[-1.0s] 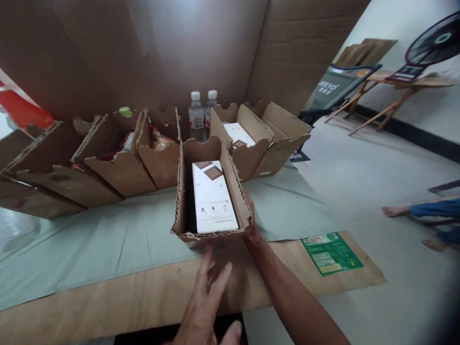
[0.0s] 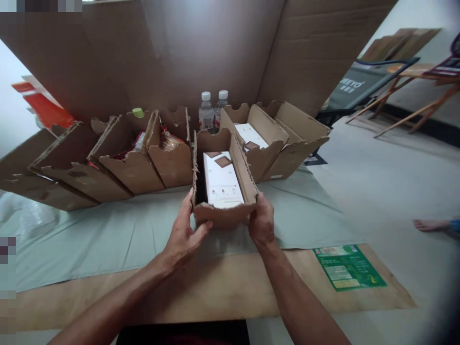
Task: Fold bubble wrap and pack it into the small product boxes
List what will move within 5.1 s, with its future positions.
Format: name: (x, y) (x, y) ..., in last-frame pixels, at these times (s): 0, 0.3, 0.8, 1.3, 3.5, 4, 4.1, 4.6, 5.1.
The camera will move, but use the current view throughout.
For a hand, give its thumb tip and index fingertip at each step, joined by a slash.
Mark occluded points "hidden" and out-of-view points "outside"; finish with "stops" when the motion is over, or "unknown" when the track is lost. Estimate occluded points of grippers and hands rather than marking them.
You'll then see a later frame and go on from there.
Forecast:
cardboard box with white package: (224, 180) (212, 154) (211, 150) (216, 128) stops
cardboard box with red cracker bag: (172, 149) (172, 149) (172, 149) (172, 149) hidden hidden hidden (221, 181) (221, 181)
bubble wrap strip: hidden hidden hidden (31, 213) (31, 213) (31, 213) (30, 209) (94, 268) (141, 275)
left hand: (208, 217)/(201, 193) (202, 186)/(196, 175) (201, 176)/(197, 167) (175, 222)/(180, 215) (179, 255)/(177, 218) (34, 225)/(28, 211) (26, 218)/(27, 210) (70, 262)/(78, 263) (124, 268)/(115, 272)

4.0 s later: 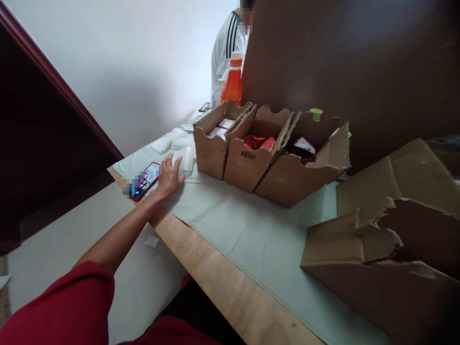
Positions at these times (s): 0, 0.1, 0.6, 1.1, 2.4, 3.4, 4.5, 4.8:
bubble wrap strip: (185, 161) (185, 161) (235, 264) (277, 319) (326, 335) (275, 324) (264, 266) (262, 276)
left hand: (182, 173)/(184, 161) (183, 166)/(185, 161) (229, 246)/(222, 244) (269, 298)/(245, 282) (286, 281)/(298, 291) (261, 252)/(269, 231) (246, 278)/(255, 256) (243, 298)/(258, 291)

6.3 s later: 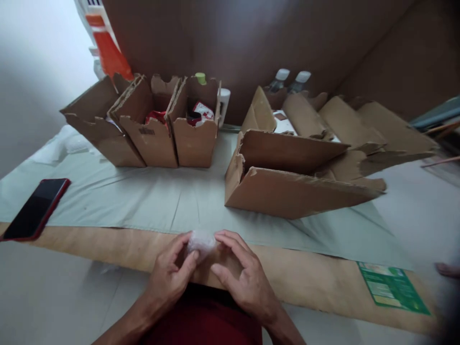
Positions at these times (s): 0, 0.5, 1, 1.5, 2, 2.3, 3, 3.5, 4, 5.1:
cardboard box with red cracker bag: (291, 177) (291, 177) (303, 181) (297, 176) (289, 182) (229, 205) (220, 206) (222, 192) (221, 182) (244, 148)
bubble wrap strip: (203, 243) (248, 275) (303, 148) (254, 166) (254, 166) (254, 166) (254, 166) (254, 166) (254, 166) hidden
left hand: (196, 248)/(200, 237) (224, 242)/(235, 208) (249, 196)/(268, 194) (243, 194)/(258, 169) (260, 205)/(238, 168) (206, 232)/(189, 204) (199, 264)/(176, 224) (216, 286)/(198, 243) (221, 272)/(206, 231) (262, 229)/(255, 192)
right hand: (214, 262)/(210, 239) (261, 273)/(253, 272) (330, 137)/(308, 140) (292, 163)/(275, 156) (315, 207)/(317, 195) (277, 242)/(282, 214) (261, 225)/(263, 197) (263, 186)/(269, 166) (261, 177)/(264, 159) (273, 180)/(257, 174)

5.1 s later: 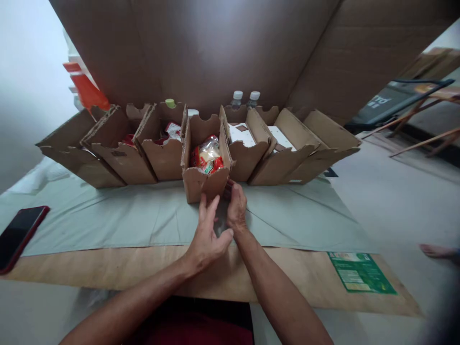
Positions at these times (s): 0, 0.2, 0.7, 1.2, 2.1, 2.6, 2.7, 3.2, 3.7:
cardboard box with red cracker bag: (206, 159) (204, 152) (203, 145) (204, 137) stops
cardboard box with maroon pouch: (164, 144) (164, 144) (164, 144) (164, 144) (167, 146) (164, 186) (183, 203) (207, 211) (241, 190)
left hand: (228, 229)/(219, 197) (228, 210)/(219, 183) (222, 198)/(216, 178) (205, 237)/(206, 215) (205, 252)/(206, 223) (154, 278)/(164, 267) (136, 279)/(144, 270) (159, 214)/(156, 188) (200, 217)/(192, 194)
right hand: (236, 184)/(225, 180) (235, 183)/(226, 181) (235, 184)/(226, 181) (207, 213)/(199, 206) (169, 144)/(169, 147) (175, 215)/(168, 225) (202, 228)/(191, 234) (222, 274)/(249, 232) (261, 212)/(268, 199)

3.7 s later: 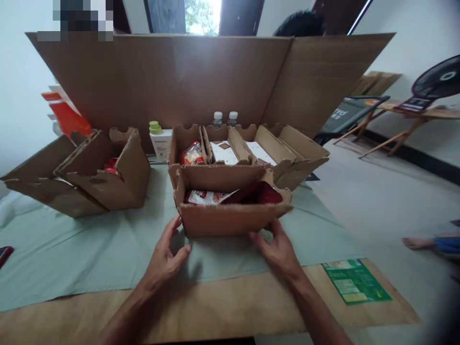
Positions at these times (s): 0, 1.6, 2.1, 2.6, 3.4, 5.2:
bubble wrap strip: (19, 198) (19, 198) (19, 198) (18, 198) (71, 287) (174, 335)
left hand: (188, 240)/(180, 213) (193, 311)/(186, 269) (31, 236)/(42, 219) (32, 205)/(41, 198) (44, 275)/(54, 278) unknown

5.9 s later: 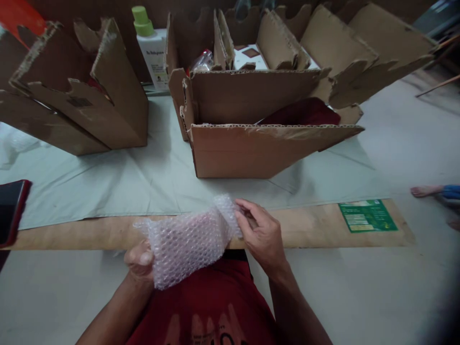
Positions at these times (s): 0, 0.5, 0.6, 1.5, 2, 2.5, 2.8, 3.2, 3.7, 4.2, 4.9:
bubble wrap strip: (190, 243) (212, 209) (214, 205) (228, 193) (213, 193) (219, 205) (213, 218) (170, 203) (137, 200) (149, 178) (148, 192)
left hand: (150, 258)/(160, 253) (149, 207)/(146, 207) (152, 204)/(150, 198) (182, 192)/(183, 192) (163, 195)/(156, 190) (156, 198)/(150, 184) (151, 202)/(153, 204) (155, 145)/(150, 115) (154, 233)/(154, 206) (157, 198)/(146, 176) (160, 215)/(158, 197)
right hand: (237, 212)/(231, 201) (285, 204)/(292, 190) (283, 201)/(289, 188) (304, 205)/(302, 193) (269, 187)/(269, 184) (271, 201)/(272, 197) (269, 210)/(267, 203) (204, 235)/(198, 216) (198, 213)/(190, 201) (192, 206)/(177, 201) (184, 215)/(176, 208)

